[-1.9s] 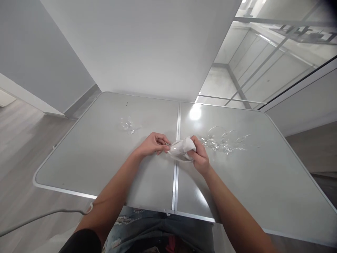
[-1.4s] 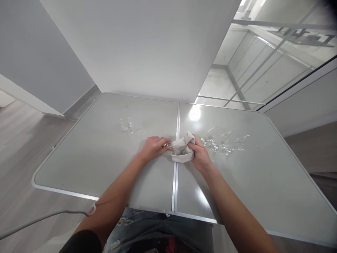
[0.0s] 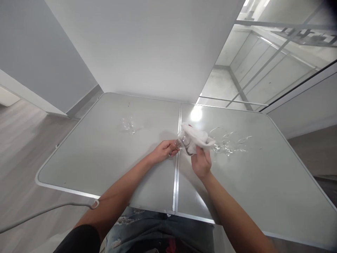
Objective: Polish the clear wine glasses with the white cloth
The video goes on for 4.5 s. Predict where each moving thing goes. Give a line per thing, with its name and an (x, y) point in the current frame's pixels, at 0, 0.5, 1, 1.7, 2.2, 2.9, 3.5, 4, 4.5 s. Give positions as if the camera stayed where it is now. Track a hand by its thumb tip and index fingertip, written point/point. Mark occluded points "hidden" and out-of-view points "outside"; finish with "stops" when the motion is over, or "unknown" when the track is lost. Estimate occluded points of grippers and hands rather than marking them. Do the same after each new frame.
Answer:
white cloth: (196, 138) (175, 147) (184, 148) (192, 140) (184, 145) (185, 142) (179, 144) (182, 145) (177, 153)
clear wine glass: (184, 143) (180, 145) (182, 150) (182, 139) (177, 142) (183, 153) (173, 137) (178, 138) (170, 138)
left hand: (176, 144)/(174, 152) (172, 151)/(169, 151) (176, 150)/(171, 154) (176, 142)/(170, 150) (171, 142)/(171, 150) (178, 155)/(174, 156) (173, 138)/(172, 146) (174, 144)/(175, 150) (170, 140)/(175, 132)
right hand: (198, 144)/(193, 134) (177, 153)/(175, 150) (194, 139)/(185, 138) (187, 145)/(182, 142) (192, 142)/(186, 138) (190, 147)/(185, 145) (184, 144)/(176, 139) (177, 145)/(179, 141) (178, 146)/(175, 143)

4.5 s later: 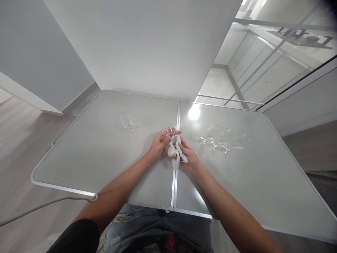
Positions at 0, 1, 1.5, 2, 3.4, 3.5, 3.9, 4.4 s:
white cloth: (176, 150) (178, 150) (176, 146) (176, 144) (177, 141) (180, 140) stops
clear wine glass: (169, 136) (170, 137) (168, 135) (169, 134) (162, 132) (163, 133) stops
left hand: (170, 137)/(174, 129) (169, 138)/(171, 128) (170, 138)/(170, 128) (169, 138)/(169, 127) (172, 136)/(160, 124) (175, 138)/(165, 129) (171, 135)/(162, 133) (173, 137)/(165, 135)
right hand: (177, 143)/(174, 140) (177, 143)/(175, 147) (174, 145)/(174, 145) (173, 146)/(174, 143) (182, 139)/(179, 136) stops

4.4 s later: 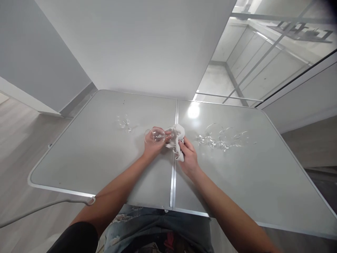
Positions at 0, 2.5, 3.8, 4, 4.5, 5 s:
white cloth: (178, 141) (176, 204) (179, 137) (177, 142) (176, 144) (174, 144)
clear wine glass: (160, 135) (213, 145) (207, 146) stops
clear wine glass: (125, 123) (125, 123) (163, 133) (169, 141) (169, 144) (168, 144)
left hand: (171, 137)/(162, 135) (214, 155)/(213, 149) (160, 139)/(156, 126) (167, 148)/(167, 136) (167, 149)/(168, 139) (166, 146)/(166, 136)
right hand: (178, 141)/(175, 135) (170, 206)/(166, 209) (185, 136)/(185, 129) (173, 146)/(174, 137) (175, 149)/(172, 142) (175, 147)/(173, 140)

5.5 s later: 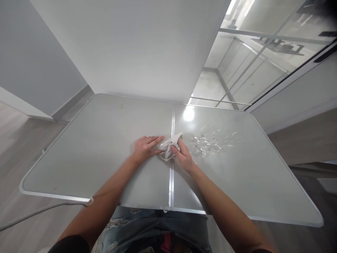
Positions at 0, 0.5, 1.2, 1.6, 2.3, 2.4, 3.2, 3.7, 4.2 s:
white cloth: (170, 147) (170, 146) (174, 146) (174, 142) (176, 144) (175, 145) (174, 144) (171, 143) (179, 137)
left hand: (164, 149)/(164, 138) (163, 147)/(163, 136) (166, 151)/(166, 139) (165, 149)/(163, 137) (164, 153)/(161, 138) (165, 154)/(164, 139) (166, 155)/(165, 135) (161, 150)/(165, 139) (160, 143)/(161, 139)
right hand: (173, 146)/(170, 143) (171, 146)/(169, 145) (176, 145)/(174, 145) (169, 151)/(168, 148) (171, 151)/(172, 149) (169, 153)/(171, 151) (182, 140)/(176, 135) (179, 143)/(172, 139) (170, 152)/(167, 149)

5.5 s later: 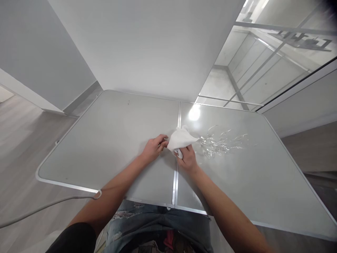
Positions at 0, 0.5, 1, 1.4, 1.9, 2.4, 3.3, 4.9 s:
white cloth: (181, 140) (180, 147) (175, 143) (172, 149) (173, 153) (171, 154) (170, 150) (173, 157)
clear wine glass: (172, 143) (175, 150) (170, 137) (169, 138) (166, 138) (163, 138) (162, 137) (162, 140)
left hand: (167, 141)/(167, 139) (170, 151)/(170, 146) (167, 141)/(167, 130) (171, 145)/(167, 130) (162, 139)/(165, 128) (158, 140)/(164, 127) (163, 142)/(162, 127) (157, 146)/(163, 132)
right hand: (176, 152)/(172, 146) (183, 142)/(179, 143) (176, 144)/(172, 139) (172, 145)/(169, 145) (170, 151)/(169, 149) (171, 151)/(169, 152) (168, 150)/(170, 151) (171, 151)/(169, 153)

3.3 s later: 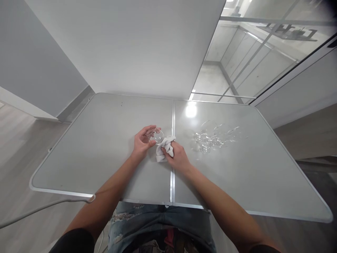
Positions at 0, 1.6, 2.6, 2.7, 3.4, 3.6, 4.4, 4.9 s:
white cloth: (165, 149) (168, 156) (170, 159) (171, 158) (216, 174) (232, 175) (226, 166) (237, 168)
clear wine glass: (155, 136) (155, 140) (153, 135) (154, 136) (221, 156) (247, 154) (226, 142) (229, 145)
left hand: (156, 142)/(155, 127) (151, 146)/(157, 131) (148, 136)/(150, 124) (149, 137)/(151, 125) (153, 138)/(160, 135) (157, 137)/(161, 137) (193, 143)/(191, 135) (200, 146)/(195, 133)
right hand: (163, 150)/(165, 150) (165, 150)/(164, 152) (167, 161)/(166, 164) (162, 159)/(169, 165) (210, 160)/(207, 160) (227, 155)/(226, 157) (220, 152)/(224, 150) (226, 154)/(230, 151)

